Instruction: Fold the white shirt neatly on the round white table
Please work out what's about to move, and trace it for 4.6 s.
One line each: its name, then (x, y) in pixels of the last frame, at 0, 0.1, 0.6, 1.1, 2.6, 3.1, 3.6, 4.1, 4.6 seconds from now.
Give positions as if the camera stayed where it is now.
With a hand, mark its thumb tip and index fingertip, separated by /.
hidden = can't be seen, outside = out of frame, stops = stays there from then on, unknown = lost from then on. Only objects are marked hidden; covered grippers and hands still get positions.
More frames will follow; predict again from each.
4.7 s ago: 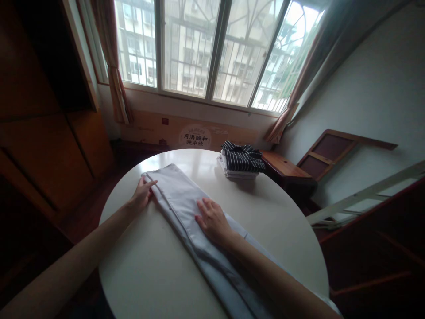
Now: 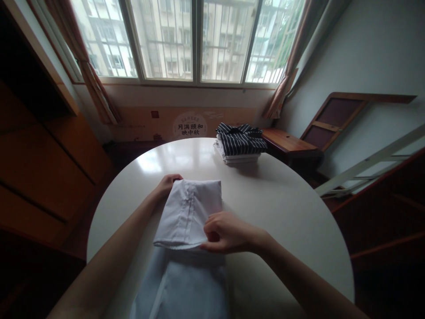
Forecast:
white shirt: (188, 244) (188, 244) (188, 244) (190, 241) (188, 242) (188, 243) (189, 244) (200, 249) (201, 248)
left hand: (183, 186)/(184, 186) (183, 186)/(184, 186) (183, 184)/(183, 183) (188, 172)/(192, 164) (193, 195)/(186, 194) (187, 215)/(183, 213) (188, 211)/(189, 212) (191, 222)/(193, 223) (197, 186)/(201, 182)
right hand: (203, 246)/(219, 243) (197, 237)/(215, 239) (190, 236)/(184, 215) (195, 220)/(192, 202) (196, 219)/(192, 202) (197, 217)/(194, 206) (199, 216)/(195, 208) (205, 210)/(213, 218) (207, 205)/(216, 214)

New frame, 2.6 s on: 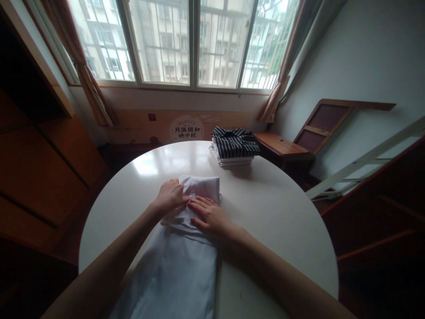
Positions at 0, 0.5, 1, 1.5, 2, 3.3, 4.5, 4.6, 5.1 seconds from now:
white shirt: (183, 244) (182, 245) (183, 245) (194, 250) (195, 249) (200, 251) stops
left hand: (188, 197)/(181, 196) (181, 217)/(178, 215) (182, 213)/(184, 214) (185, 223)/(187, 225) (192, 188)/(196, 185) (199, 197)/(197, 201) (195, 206)/(195, 208) stops
right hand: (190, 221)/(187, 204) (192, 219)/(188, 208) (193, 218)/(190, 210) (199, 211)/(207, 219) (202, 206)/(210, 216) (204, 200)/(208, 211) (201, 204)/(204, 203) (200, 205)/(204, 205) (197, 203)/(200, 207)

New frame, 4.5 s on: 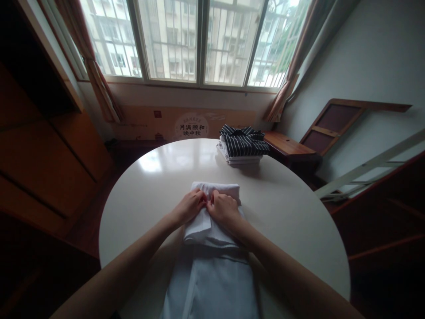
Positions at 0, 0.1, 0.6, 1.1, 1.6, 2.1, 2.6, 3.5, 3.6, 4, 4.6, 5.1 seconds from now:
right hand: (210, 201)/(213, 200) (210, 201)/(213, 201) (207, 199)/(209, 204) (211, 207)/(210, 208) (209, 203)/(209, 206) (208, 201)/(208, 204) (209, 202)/(207, 204) (208, 201)/(207, 205) (208, 201)/(207, 205) (207, 201)/(207, 205) (208, 201)/(209, 204) (209, 202)/(210, 204)

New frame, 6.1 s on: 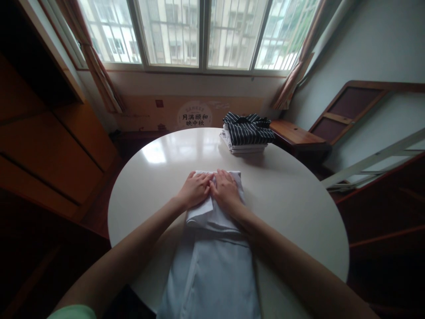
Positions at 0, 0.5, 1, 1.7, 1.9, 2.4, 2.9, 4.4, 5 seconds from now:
left hand: (211, 184)/(214, 177) (224, 180)/(223, 170) (209, 192)/(214, 178) (191, 176)/(187, 174) (195, 183)/(191, 179) (196, 185)/(192, 174) (193, 180)/(190, 173) (197, 204)/(198, 176) (201, 192)/(199, 176)
right hand: (212, 181)/(213, 174) (225, 173)/(223, 172) (235, 174)/(231, 180) (229, 183)/(238, 192) (231, 191)/(240, 197) (230, 195)/(224, 193) (209, 216)/(216, 210) (220, 203)/(222, 205) (205, 216)/(213, 220)

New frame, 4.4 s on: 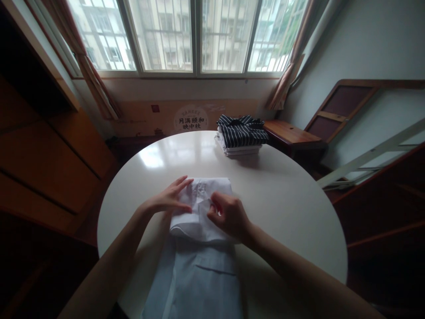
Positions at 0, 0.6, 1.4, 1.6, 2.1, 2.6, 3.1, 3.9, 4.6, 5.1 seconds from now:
left hand: (191, 210)/(192, 181) (195, 197)/(194, 180) (196, 196)/(194, 179) unknown
right hand: (213, 208)/(215, 210) (198, 223)/(207, 226) (198, 222)/(207, 225) (199, 223)/(207, 226) (198, 222)/(208, 226) (217, 192)/(215, 190) (224, 185)/(222, 179) stops

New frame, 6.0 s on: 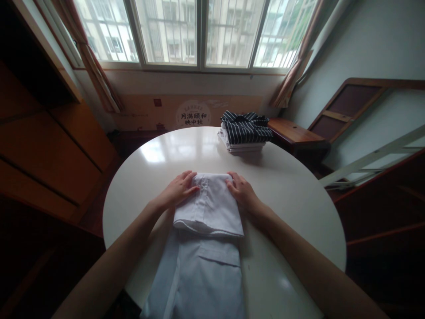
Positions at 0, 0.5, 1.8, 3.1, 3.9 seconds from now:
white shirt: (203, 239) (203, 239) (202, 240) (200, 232) (201, 230)
left hand: (199, 187)/(197, 174) (199, 187)/(197, 174) (193, 175)/(189, 165) (193, 177)/(193, 172) (196, 178)/(192, 173)

